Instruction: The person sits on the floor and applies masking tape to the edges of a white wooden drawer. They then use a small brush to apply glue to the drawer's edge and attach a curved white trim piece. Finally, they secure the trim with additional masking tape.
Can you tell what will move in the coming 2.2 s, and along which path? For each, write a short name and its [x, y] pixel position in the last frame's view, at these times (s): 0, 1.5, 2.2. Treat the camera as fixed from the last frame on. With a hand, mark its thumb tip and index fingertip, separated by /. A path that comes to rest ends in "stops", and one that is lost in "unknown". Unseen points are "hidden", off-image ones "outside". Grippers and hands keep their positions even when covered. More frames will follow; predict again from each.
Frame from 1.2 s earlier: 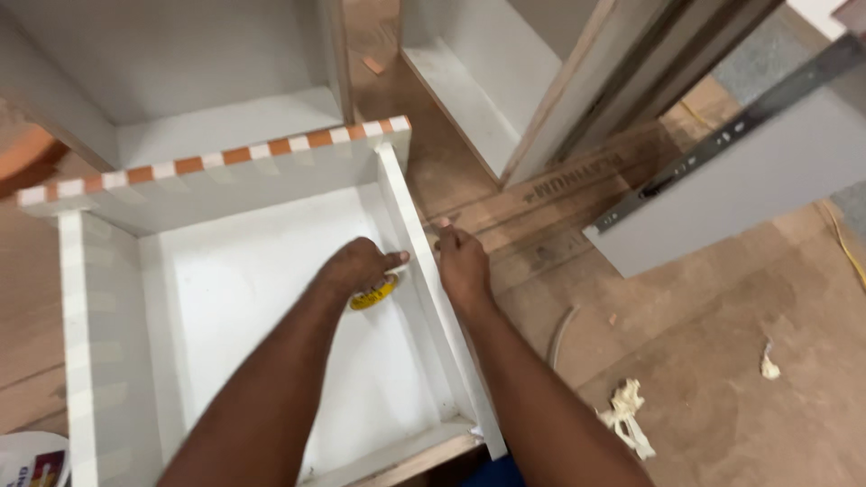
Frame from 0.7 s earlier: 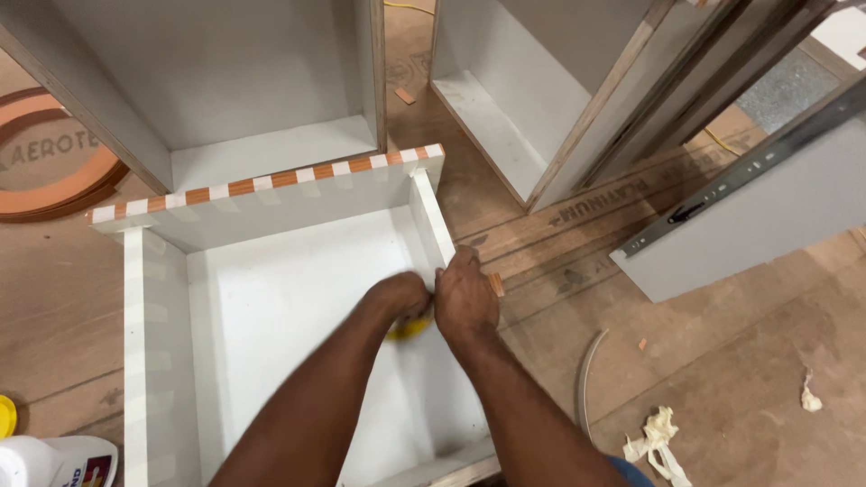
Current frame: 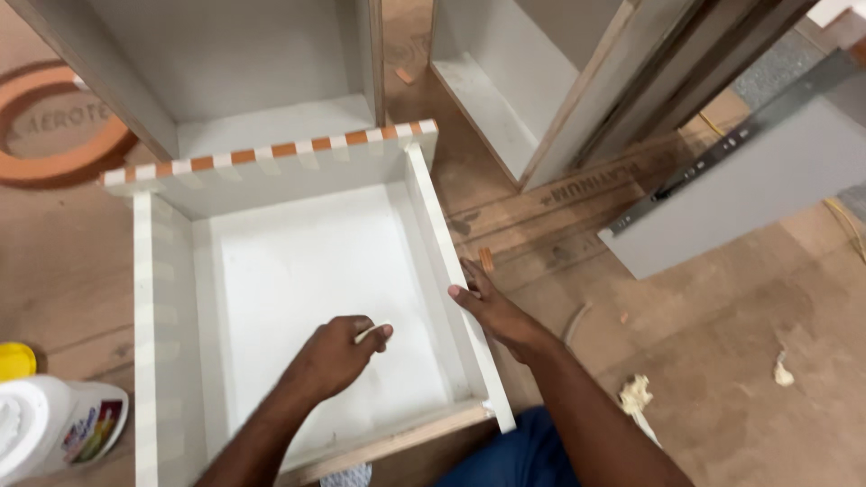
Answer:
masking tape roll with yellow core: [365, 333] [456, 349] [462, 299]
left hand: [388, 326]/[375, 352] [459, 373]/[461, 366] [470, 315]/[459, 315]
right hand: [447, 285]/[464, 262] [488, 345]/[488, 310] [491, 271]/[485, 278]

